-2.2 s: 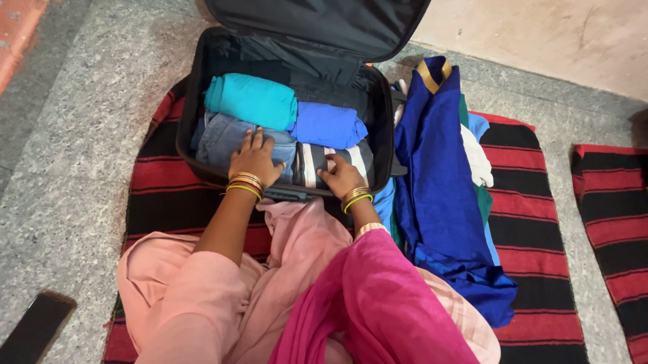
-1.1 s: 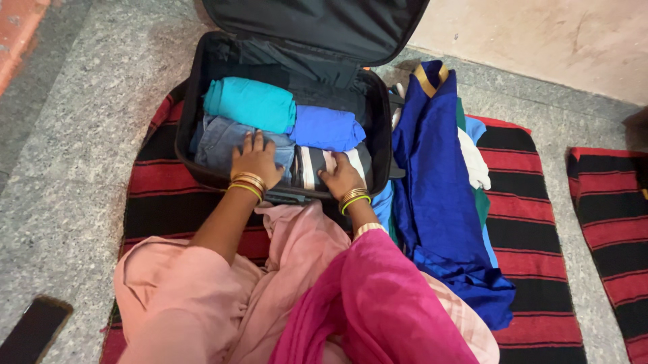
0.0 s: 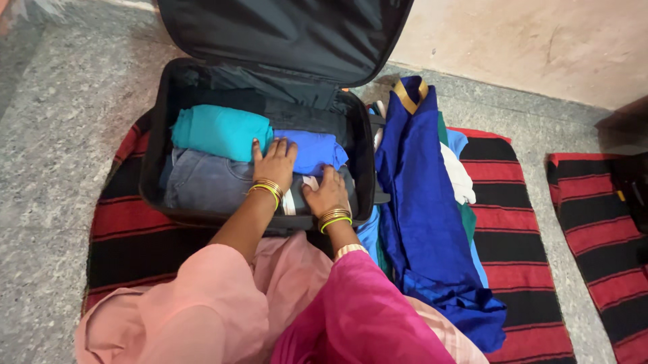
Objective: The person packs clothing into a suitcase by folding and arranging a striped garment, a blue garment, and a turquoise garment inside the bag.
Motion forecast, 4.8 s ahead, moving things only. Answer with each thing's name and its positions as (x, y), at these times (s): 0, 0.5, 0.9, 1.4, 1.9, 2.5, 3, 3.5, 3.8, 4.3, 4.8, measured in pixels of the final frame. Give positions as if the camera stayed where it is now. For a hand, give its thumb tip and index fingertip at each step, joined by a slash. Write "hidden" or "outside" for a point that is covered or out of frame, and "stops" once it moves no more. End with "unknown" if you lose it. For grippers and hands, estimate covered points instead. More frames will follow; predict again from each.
bright blue leggings: (310, 152) (310, 150) (310, 149) (310, 150) (309, 154) (311, 157) (311, 155) (314, 156) (317, 167) (310, 185) (306, 193)
left hand: (286, 160)/(293, 144) (285, 157)/(290, 141) (289, 156)/(292, 139) (294, 151)/(273, 138) (295, 167)/(279, 134) (294, 177)/(287, 147) (294, 177)/(284, 142) (291, 176)/(294, 152) (303, 173)/(307, 170) (296, 210)/(299, 203) (306, 199)/(289, 172)
right hand: (305, 186)/(324, 165) (306, 185)/(331, 156) (308, 186)/(336, 154) (306, 185)/(336, 154) (306, 186)/(333, 157) (307, 186)/(338, 155) (313, 180)/(332, 157) (316, 175)/(331, 166) (326, 180)/(355, 152) (320, 202)/(335, 184) (320, 206)/(335, 180)

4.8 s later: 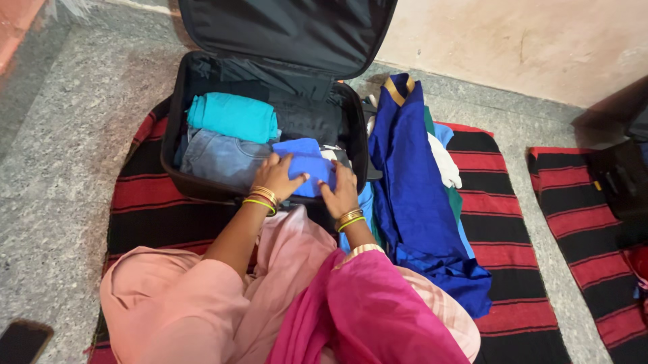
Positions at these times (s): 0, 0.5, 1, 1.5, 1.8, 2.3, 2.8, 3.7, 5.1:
bright blue leggings: (308, 172) (306, 172) (303, 179) (310, 189) (309, 188) (307, 186) (306, 189) (302, 203) (302, 215)
left hand: (307, 177)/(291, 153) (306, 190)/(295, 154) (290, 205)/(294, 189) (296, 193)/(292, 171) (296, 216)/(301, 182) (289, 218)/(298, 195) (279, 223)/(288, 208) (286, 244)/(284, 228) (310, 274)/(303, 258)
right hand: (320, 184)/(334, 160) (315, 192)/(329, 170) (319, 199)/(321, 181) (316, 223)/(319, 217) (313, 242)/(318, 223) (319, 224)/(324, 202) (317, 231)/(315, 209) (309, 248)/(304, 219) (313, 293)/(318, 266)

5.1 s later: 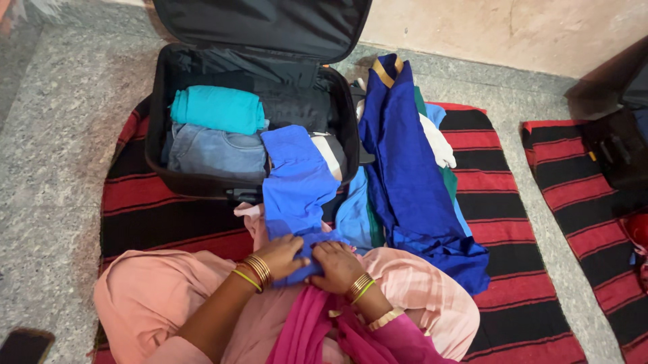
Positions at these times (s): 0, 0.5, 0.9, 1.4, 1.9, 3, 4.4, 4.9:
bright blue leggings: (296, 205) (295, 210) (293, 211) (292, 213) (296, 225) (296, 232) (303, 229) (300, 224)
left hand: (308, 262)/(300, 248) (301, 281)/(287, 252) (299, 285)/(288, 249) (302, 292)/(298, 264) (307, 325)/(313, 298) (319, 323)/(319, 296) (311, 248)/(306, 232) (287, 161)/(275, 148)
right hand: (312, 281)/(314, 253) (315, 277)/(308, 251) (315, 280)/(308, 249) (322, 285)/(313, 256) (336, 313)/(330, 290) (333, 316)/(326, 296) (322, 234)/(326, 228) (321, 194)/(326, 191)

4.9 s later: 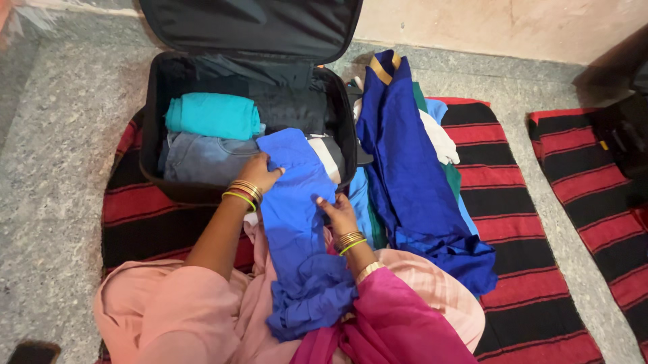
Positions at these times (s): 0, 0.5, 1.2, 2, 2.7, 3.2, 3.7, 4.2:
bright blue leggings: (299, 231) (294, 231) (295, 244) (300, 239) (283, 230) (263, 212) (265, 203) (302, 183)
left hand: (283, 167)/(269, 153) (286, 161)/(283, 154) (288, 177)/(283, 169) (284, 176)/(288, 163) (239, 167)/(237, 146) (195, 135)/(180, 115) (197, 135)/(183, 117) (210, 105)/(206, 93)
right hand: (319, 199)/(323, 195) (308, 206)/(307, 192) (311, 243)/(305, 223) (312, 243)/(309, 232) (312, 270)/(325, 237) (326, 326)/(307, 297) (342, 294)/(329, 277) (426, 238)/(425, 214)

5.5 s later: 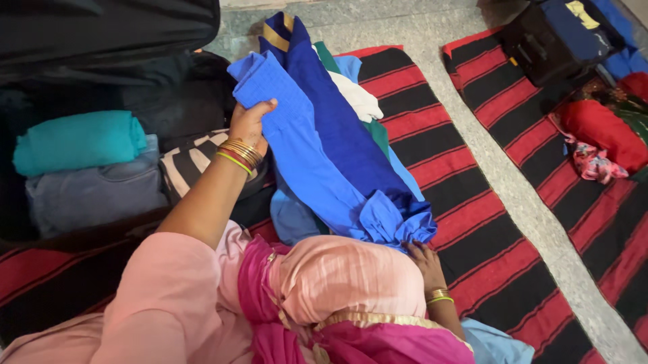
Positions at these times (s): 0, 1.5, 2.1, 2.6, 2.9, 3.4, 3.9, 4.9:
bright blue leggings: (322, 177) (382, 151) (343, 105) (335, 133) (339, 138) (335, 140) (336, 146) (350, 166)
left hand: (273, 102)/(268, 84) (368, 126)/(372, 103) (320, 43)/(307, 27) (329, 167)/(326, 155) (339, 222)/(335, 213) (338, 229)/(334, 204) (330, 235)/(325, 223) (328, 235)/(324, 226)
right hand: (403, 267)/(401, 253) (420, 109)/(424, 96) (338, 23)/(340, 17) (351, 131)/(351, 129) (370, 200)/(371, 182) (366, 236)/(365, 209) (369, 236)/(362, 204) (422, 294)/(422, 287)

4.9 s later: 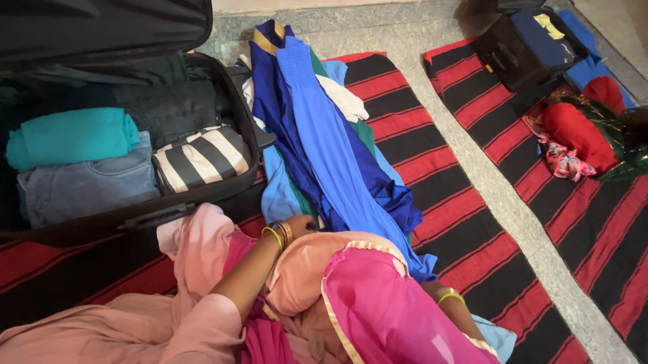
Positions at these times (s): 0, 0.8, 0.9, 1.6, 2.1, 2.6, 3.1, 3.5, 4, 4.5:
bright blue leggings: (339, 167) (337, 155) (338, 154) (344, 155) (334, 150) (333, 155) stops
left hand: (318, 234)/(314, 226) (317, 232)/(314, 224) (316, 231)/(315, 223) (291, 221)/(287, 210) (173, 194)/(155, 183) (172, 191)/(147, 172) (180, 197)/(159, 171) (181, 195)/(168, 153) (180, 194)/(186, 158) (190, 194)/(177, 168)
right hand: (408, 289)/(409, 282) (354, 178)/(364, 174) (359, 175)/(362, 175) (370, 186)/(377, 177) (352, 157)/(356, 154) (215, 163)/(216, 154) (210, 182)/(213, 154) stops

